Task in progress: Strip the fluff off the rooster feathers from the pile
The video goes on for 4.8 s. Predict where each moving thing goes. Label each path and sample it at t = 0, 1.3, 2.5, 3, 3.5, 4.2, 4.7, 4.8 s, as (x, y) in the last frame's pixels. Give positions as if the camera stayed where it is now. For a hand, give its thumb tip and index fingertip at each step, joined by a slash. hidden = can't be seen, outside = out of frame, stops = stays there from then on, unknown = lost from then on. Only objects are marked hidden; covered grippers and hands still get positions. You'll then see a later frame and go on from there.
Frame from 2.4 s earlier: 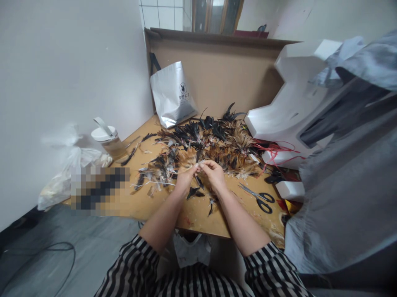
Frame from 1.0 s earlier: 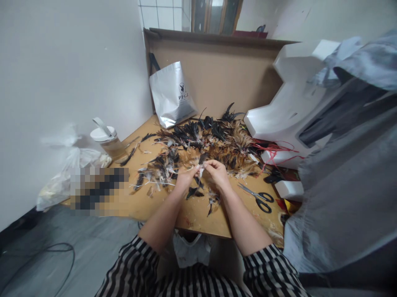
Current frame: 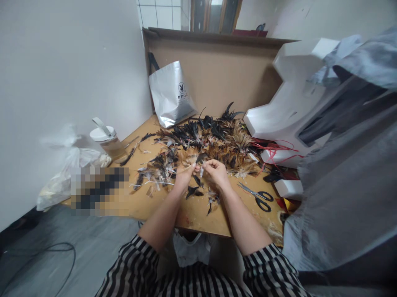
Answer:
left hand: (196, 164)/(198, 167) (199, 167)/(201, 170) (198, 172)/(199, 168) (203, 174)/(205, 175) (203, 170)/(202, 170) (204, 171)/(205, 173) stops

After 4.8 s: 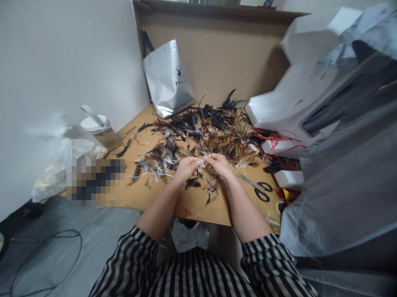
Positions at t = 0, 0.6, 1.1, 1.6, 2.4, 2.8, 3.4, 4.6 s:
thin white feather strand: (203, 162) (203, 161) (203, 163) (202, 162) (199, 160) (211, 154) (209, 159) (206, 162)
left hand: (202, 161)/(204, 164) (204, 163)/(203, 163) (203, 163)/(205, 166) (203, 161)/(204, 163) (199, 158)/(199, 159) (194, 156)/(194, 156) (203, 160)/(202, 161) (205, 164)/(204, 162)
right hand: (204, 157)/(205, 163) (203, 160)/(206, 162) (204, 159)/(207, 162) (203, 160)/(205, 163) (205, 160)/(207, 162) (237, 147)/(236, 149) (218, 159)/(217, 156) (206, 163)/(206, 166)

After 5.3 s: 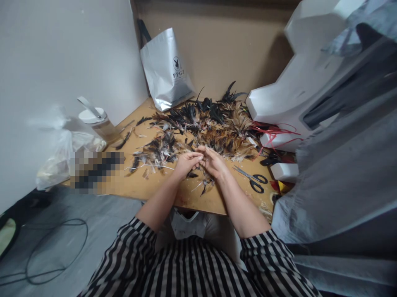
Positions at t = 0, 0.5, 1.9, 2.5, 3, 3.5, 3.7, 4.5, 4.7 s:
thin white feather strand: (202, 156) (201, 157) (199, 156) (199, 156) (199, 156) (205, 150) (210, 149) (198, 158) (198, 158)
left hand: (202, 158)/(202, 156) (201, 157)/(201, 158) (199, 156)/(198, 157) (199, 155)/(198, 156) (199, 156)/(198, 157) (192, 152)/(193, 154) (188, 151)/(189, 152) (197, 155)/(197, 156) (198, 156)/(197, 156)
right hand: (206, 148)/(201, 148) (203, 149)/(197, 149) (201, 155)/(200, 156) (201, 156)/(200, 159) (200, 156)/(200, 159) (221, 146)/(221, 146) (246, 142)/(248, 144) (198, 157)/(199, 158) (199, 157)/(199, 159)

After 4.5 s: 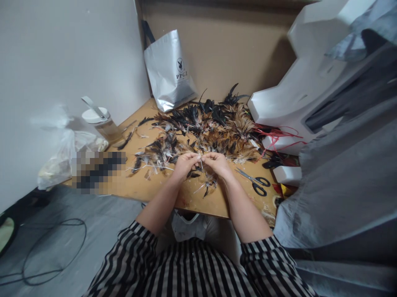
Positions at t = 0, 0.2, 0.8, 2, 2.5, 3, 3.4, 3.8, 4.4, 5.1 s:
thin white feather strand: (201, 159) (201, 159) (202, 158) (208, 152) (214, 149) (207, 156) (202, 163) (208, 153) (203, 157) (203, 157)
left hand: (200, 157)/(200, 158) (201, 157)/(200, 158) (201, 158)/(200, 159) (197, 154)/(196, 157) (187, 150)/(186, 150) (194, 153)/(193, 155) (194, 154)/(193, 155) (199, 157)/(199, 159) (202, 159)/(204, 163) (203, 160)/(204, 162)
right hand: (202, 159)/(202, 159) (202, 159)/(202, 161) (202, 159)/(202, 161) (221, 148)/(221, 150) (251, 147)/(253, 148) (220, 158)/(220, 160) (207, 167)/(209, 168) (220, 152)/(218, 151) (206, 159)/(206, 160) (204, 159)/(204, 159)

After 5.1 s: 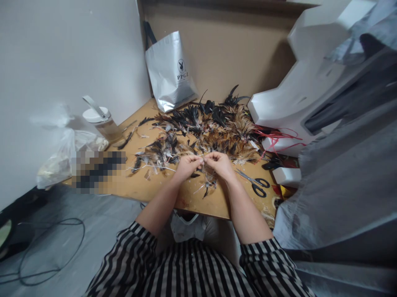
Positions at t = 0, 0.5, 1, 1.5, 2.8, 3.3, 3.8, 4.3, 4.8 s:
thin white feather strand: (203, 158) (203, 158) (203, 159) (203, 159) (203, 160) (207, 162) (213, 163) (210, 164) (207, 166)
left hand: (203, 160)/(204, 163) (203, 161)/(204, 162) (203, 161)/(203, 162) (204, 161)/(204, 162) (203, 161)/(203, 163) (196, 155)/(197, 155) (177, 149)/(179, 150) (195, 156)/(195, 158) (205, 167)/(205, 165)
right hand: (204, 159)/(205, 160) (204, 159)/(204, 160) (205, 160)/(204, 161) (205, 160)/(204, 161) (205, 162)/(204, 164) (213, 159)/(214, 160) (230, 155)/(235, 158) (221, 161)/(223, 162) (208, 166)/(209, 167)

